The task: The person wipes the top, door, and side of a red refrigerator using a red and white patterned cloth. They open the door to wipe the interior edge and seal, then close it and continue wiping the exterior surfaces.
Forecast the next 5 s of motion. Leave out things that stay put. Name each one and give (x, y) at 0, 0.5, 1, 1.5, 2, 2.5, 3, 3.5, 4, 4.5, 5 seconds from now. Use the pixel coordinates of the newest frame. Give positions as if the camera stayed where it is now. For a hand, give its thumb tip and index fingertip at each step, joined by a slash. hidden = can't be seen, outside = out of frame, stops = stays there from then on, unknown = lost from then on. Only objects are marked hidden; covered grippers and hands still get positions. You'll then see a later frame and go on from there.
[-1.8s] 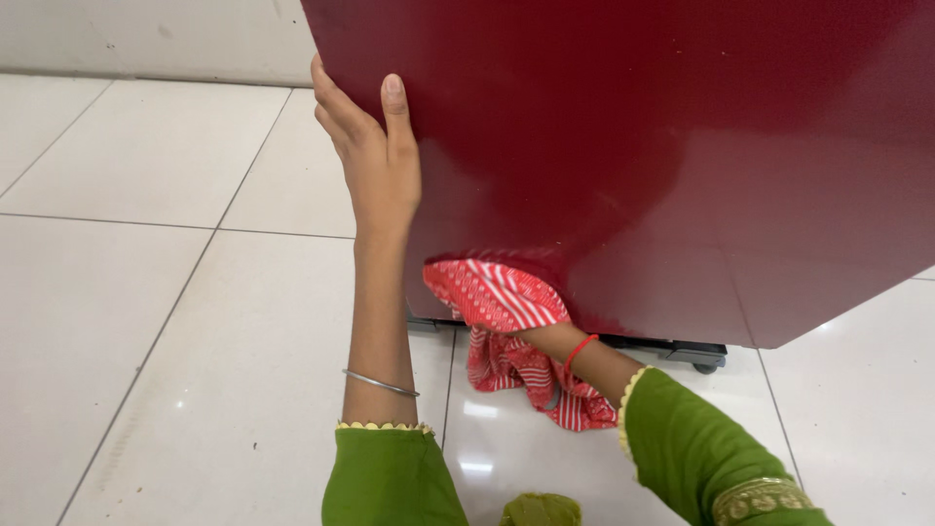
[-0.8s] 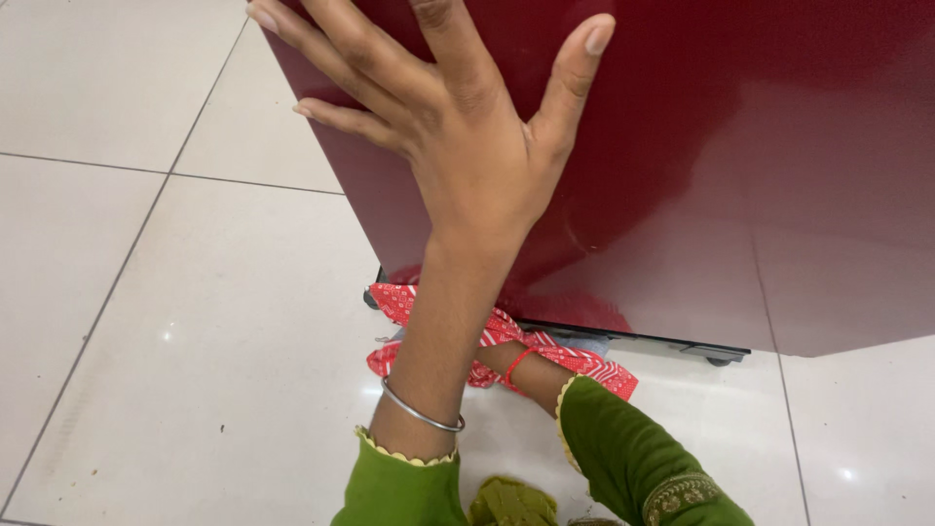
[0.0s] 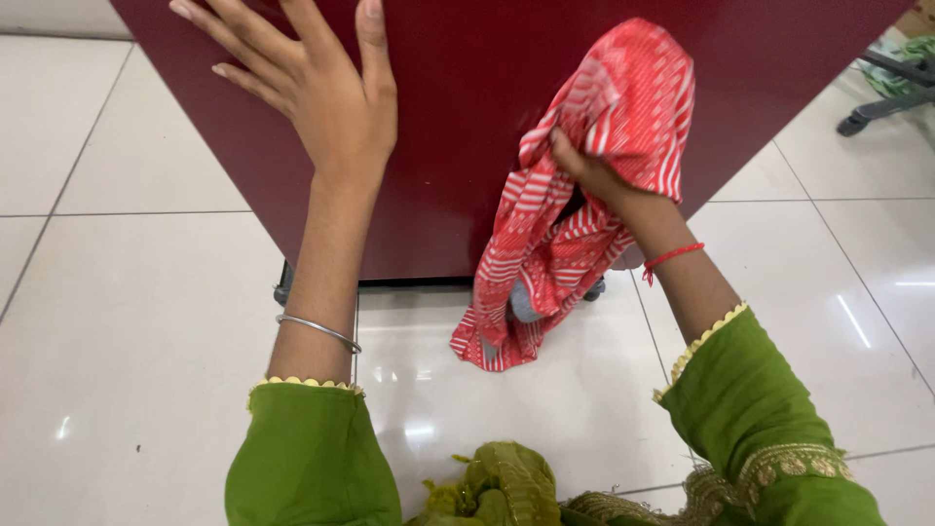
red and white patterned cloth: (577, 197) (642, 203) (670, 242) (611, 301) (646, 239) (659, 122) (572, 296) (644, 299) (534, 296) (437, 293) (462, 310)
left hand: (372, 49)/outside (557, 133)/(528, 52) (552, 130)/(527, 63) (553, 133)/(560, 78) (543, 138)/(547, 89) (510, 180)/(540, 146) (515, 181)/(545, 150) (507, 180)/(538, 150) (497, 182)/(531, 152) (486, 180)/(526, 155) (498, 181)/(530, 153)
right hand: (556, 136)/(563, 114) (713, 85)/(703, 69) (830, 126)/(806, 113) (713, 232)/(697, 216) (716, 149)/(708, 145) (587, 91)/(617, 122) (539, 248)/(549, 242) (640, 240)/(640, 237) (501, 268)/(505, 254) (344, 282)/(352, 266) (427, 287)/(425, 267)

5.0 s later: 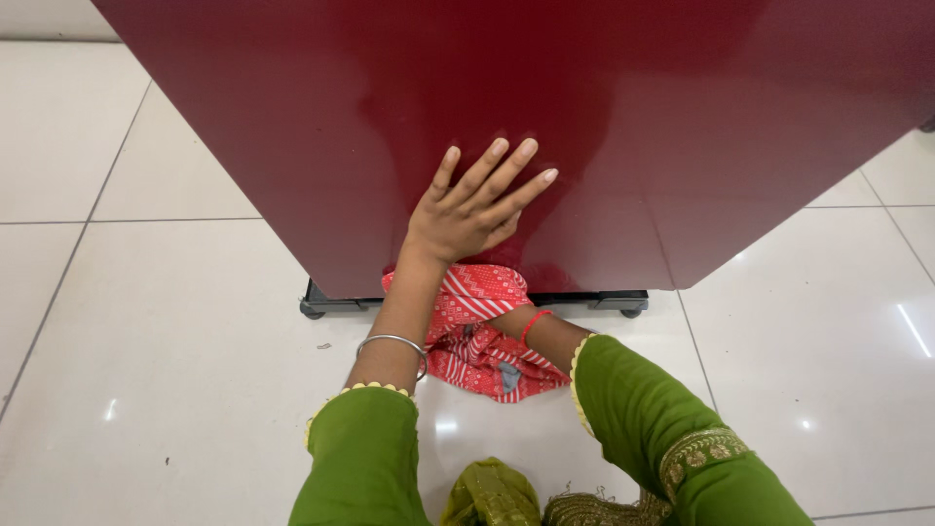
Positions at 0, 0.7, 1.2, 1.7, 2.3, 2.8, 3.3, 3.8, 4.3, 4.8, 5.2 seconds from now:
red and white patterned cloth: (475, 324) (618, 272) (650, 257) (608, 361) (565, 358) (602, 352) (701, 161) (608, 189) outside hidden hidden
left hand: (516, 195)/(552, 168) (533, 224)/(575, 172) (540, 223)/(588, 192) (545, 240)/(588, 214) (575, 289)/(616, 272) (567, 284)/(600, 266) (547, 126)/(595, 65) outside outside unknown
right hand: (438, 301)/(436, 278) (580, 227)/(557, 227) (636, 212)/(606, 200) (613, 382)/(597, 363) (600, 338)/(623, 346) (644, 356)/(641, 331) (792, 27)/(753, 76) (511, 37)/(565, 43) outside unknown

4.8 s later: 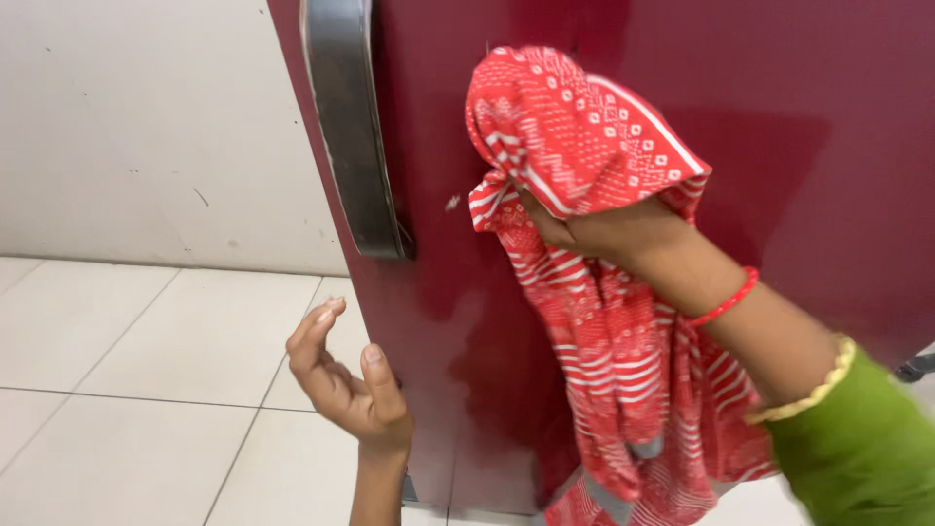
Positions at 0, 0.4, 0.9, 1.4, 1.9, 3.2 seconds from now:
red and white patterned cloth: (606, 270) (393, 274) (353, 385) (415, 358) (717, 31) outside
left hand: (367, 342)/(324, 311) outside outside outside outside outside
right hand: (569, 148)/(547, 136) (381, 104)/(362, 85) (370, 266)/(372, 253) (418, 259)/(421, 258) outside outside

